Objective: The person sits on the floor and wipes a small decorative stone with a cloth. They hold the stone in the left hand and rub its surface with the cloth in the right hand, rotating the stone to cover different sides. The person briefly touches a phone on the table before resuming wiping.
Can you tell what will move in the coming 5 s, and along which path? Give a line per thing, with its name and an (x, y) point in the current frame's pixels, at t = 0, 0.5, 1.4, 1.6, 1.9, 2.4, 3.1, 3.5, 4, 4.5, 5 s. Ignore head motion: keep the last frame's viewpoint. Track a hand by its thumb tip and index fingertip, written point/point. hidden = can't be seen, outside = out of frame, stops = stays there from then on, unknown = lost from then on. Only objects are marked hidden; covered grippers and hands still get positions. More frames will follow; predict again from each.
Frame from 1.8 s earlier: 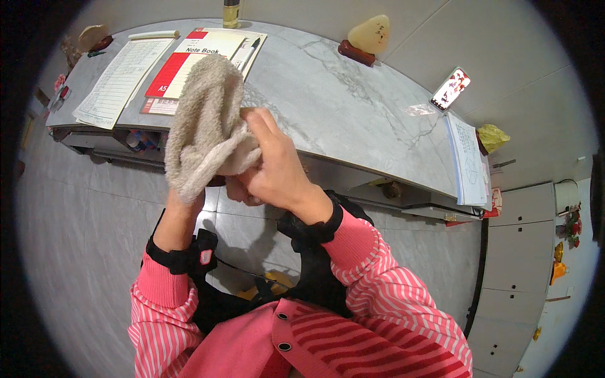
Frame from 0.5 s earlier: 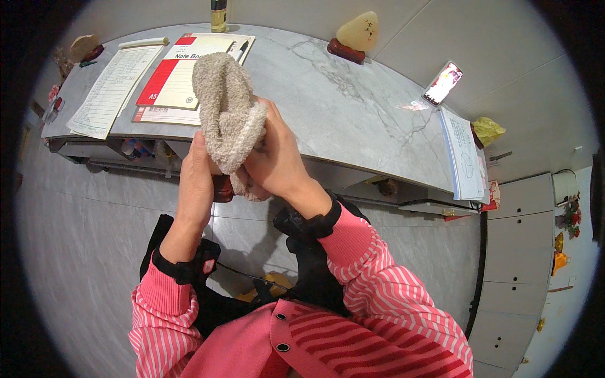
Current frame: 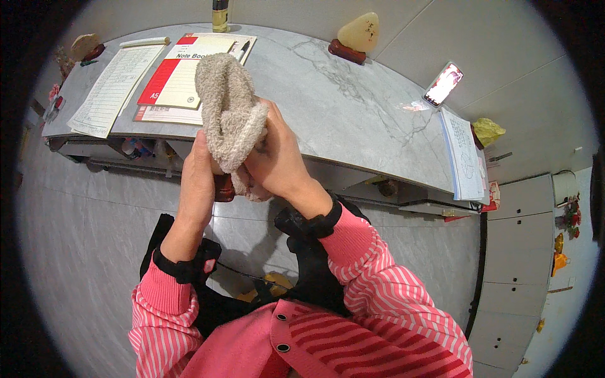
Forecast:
beige terry cloth: (230, 115) (230, 116) (203, 131) (193, 139) (241, 114) (215, 118) (242, 100) (190, 140) (214, 112) (222, 113) (280, 100)
white inscribed decorative stone on red wooden base: (222, 175) (222, 175) (210, 176) (215, 174) (224, 170) (214, 176) (227, 173) (223, 176) (218, 181) (225, 151) (235, 118)
left hand: (197, 132)/(229, 141) (198, 131)/(230, 144) (195, 147)/(193, 130) (190, 155)/(182, 133) (202, 135)/(229, 140) (200, 134)/(215, 142) (212, 136)/(230, 136) (222, 151)/(191, 106) (214, 144)/(207, 124) (212, 141)/(200, 113) (229, 136)/(219, 112)
right hand: (234, 144)/(247, 97) (232, 147)/(246, 100) (228, 167)/(230, 125) (224, 176)/(221, 131) (239, 139)/(252, 97) (228, 159)/(237, 108) (242, 138)/(258, 92) (224, 181)/(219, 126) (229, 154)/(246, 102) (207, 179)/(233, 119) (249, 126)/(268, 87)

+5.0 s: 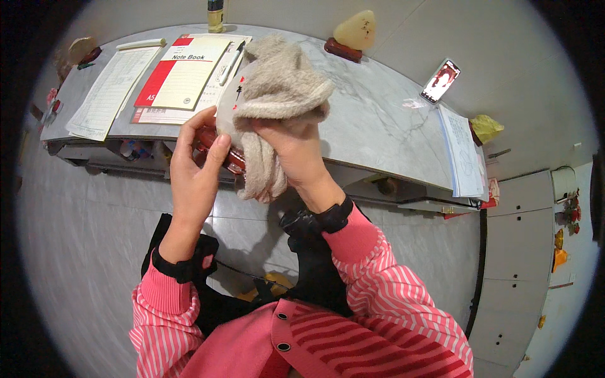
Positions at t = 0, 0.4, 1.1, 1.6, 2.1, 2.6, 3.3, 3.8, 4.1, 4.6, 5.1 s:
beige terry cloth: (277, 99) (292, 97) (274, 121) (299, 117) (276, 126) (289, 123) (302, 117) (282, 131) stops
white inscribed decorative stone on red wooden base: (232, 118) (244, 114) (215, 145) (242, 122) (224, 105) (236, 107) (256, 102) (240, 104) (241, 103) (239, 104) (231, 104)
left hand: (226, 137)/(216, 113) (251, 155)/(239, 135) (242, 152)/(230, 130) (258, 167)/(245, 128) (213, 139)/(217, 119) (230, 148)/(232, 122) (225, 123)/(230, 117) (205, 120)/(218, 105) (230, 128)/(223, 106) (234, 133)/(218, 107) (229, 134)/(187, 99)
right hand: (246, 126)/(265, 87) (267, 113)/(277, 90) (254, 133)/(258, 105) (270, 117)/(279, 91) (242, 135)/(248, 104) (255, 136)/(264, 103) (272, 129)/(284, 97) (246, 137)/(255, 100) (246, 136)/(256, 96) (242, 139)/(254, 97) (241, 145)/(253, 99)

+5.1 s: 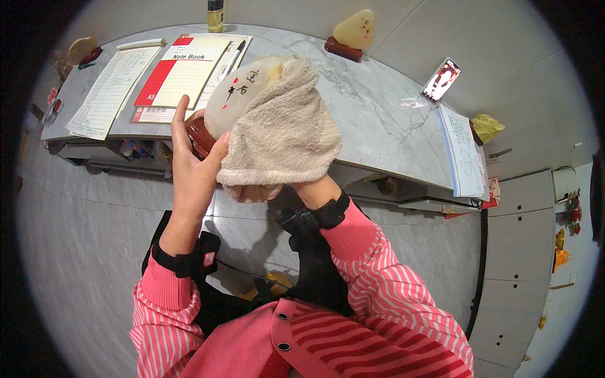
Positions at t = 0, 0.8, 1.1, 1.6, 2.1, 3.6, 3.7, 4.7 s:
beige terry cloth: (284, 132) (292, 118) (260, 130) (262, 126) (267, 124) (259, 151) (260, 151) hidden
white inscribed decorative stone on red wooden base: (232, 104) (229, 108) (197, 132) (210, 129) (209, 134) (213, 108) (214, 108) (254, 135)
left hand: (229, 134)/(187, 98) (228, 138)/(229, 121) (211, 131)/(213, 120) (218, 135)/(219, 123) (213, 137)/(218, 127) (184, 124)/(202, 114) (184, 124)/(202, 113) (187, 138)/(220, 123)
right hand: (241, 144)/(254, 99) (232, 153)/(245, 103) (224, 165)/(230, 110) (231, 145)/(241, 95) (228, 142)/(244, 91) (216, 163)/(221, 116) (214, 164)/(219, 117) unknown

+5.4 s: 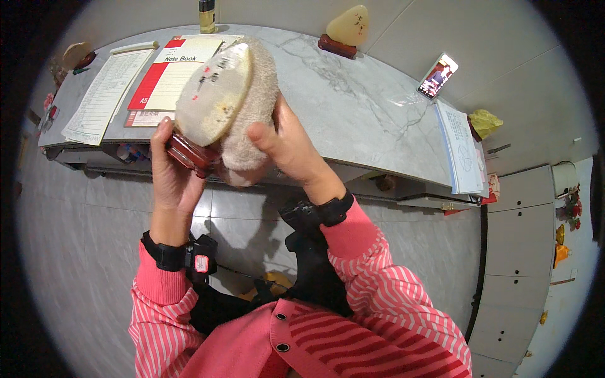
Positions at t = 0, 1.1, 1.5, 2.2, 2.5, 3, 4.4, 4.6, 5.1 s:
beige terry cloth: (255, 109) (271, 95) (237, 94) (271, 83) (220, 100) (229, 92) (289, 92) (274, 103) (238, 124)
white inscribed decorative stone on red wooden base: (213, 106) (222, 121) (218, 137) (231, 133) (197, 139) (209, 139) (230, 124) (219, 118) (192, 107)
left hand: (162, 119)/(185, 105) (194, 119)/(214, 107) (213, 135)/(222, 112) (223, 150)/(222, 115) (192, 138)/(194, 107) (212, 147)/(209, 111) (193, 137)/(215, 115) (180, 129)/(204, 109) (161, 123)/(181, 107)
right hand: (241, 133)/(251, 78) (267, 111)/(289, 70) (244, 138)/(251, 83) (266, 101)/(294, 60) (230, 147)/(240, 92) (239, 131)/(249, 85) (293, 85)/(282, 76) (273, 94)/(265, 83) (221, 136)/(231, 111)

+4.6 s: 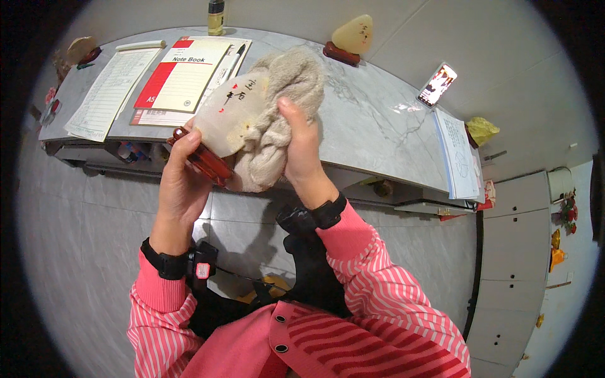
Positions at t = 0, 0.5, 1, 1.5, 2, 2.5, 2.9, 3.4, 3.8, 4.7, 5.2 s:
beige terry cloth: (281, 109) (245, 128) (250, 125) (254, 123) (299, 99) (267, 128) (271, 126) (277, 119) (283, 113) (301, 93) (212, 115)
white inscribed decorative stone on red wooden base: (227, 121) (200, 109) (208, 111) (207, 112) (243, 132) (220, 118) (224, 118) (228, 116) (232, 129) (252, 152) (214, 175)
left hand: (190, 130)/(212, 111) (170, 123)/(188, 109) (177, 124)/(193, 108) (179, 126)/(194, 111) (202, 143)/(225, 126) (191, 128)/(207, 114) (198, 129)/(209, 112) (220, 133)/(208, 123) (218, 129)/(227, 132) (240, 145)/(244, 134) (203, 137)/(199, 123)
right hand: (281, 100)/(273, 88) (229, 139)/(238, 114) unknown

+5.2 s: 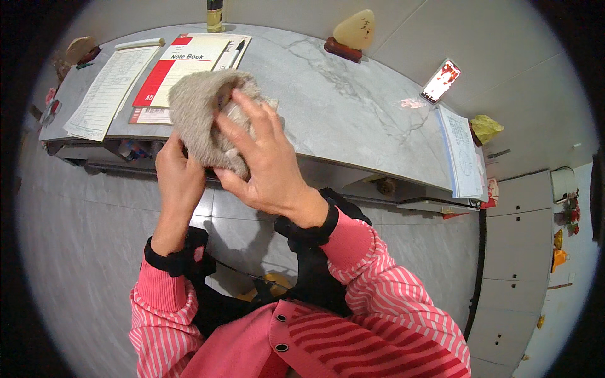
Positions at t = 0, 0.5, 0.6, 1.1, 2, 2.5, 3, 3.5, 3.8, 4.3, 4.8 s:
beige terry cloth: (210, 113) (243, 93) (263, 88) (274, 115) (285, 104) (246, 95) (231, 108) (279, 97) (270, 120) (258, 130) (281, 107)
white inscribed decorative stone on red wooden base: (214, 173) (236, 157) (241, 150) (230, 129) (240, 132) (229, 153) (228, 166) (243, 145) (231, 128) (219, 121) (242, 133)
left hand: (202, 135)/(198, 121) (219, 142)/(219, 127) (220, 142)/(223, 127) (198, 126)/(212, 114) (211, 126)/(223, 117) (210, 131)/(213, 119) (207, 137)/(210, 123) (212, 136)/(225, 127) (196, 123)/(214, 113) (187, 121)/(205, 111) (212, 127)/(228, 121)
right hand: (222, 169)/(224, 115) (253, 133)/(258, 90) (265, 114)/(277, 78) (274, 103)/(252, 100) (274, 106)/(278, 89) (245, 141)/(253, 95) (244, 153)/(227, 112) (290, 94)/(279, 83) (273, 106)/(251, 101) (253, 123)/(243, 105) (284, 105)/(275, 94)

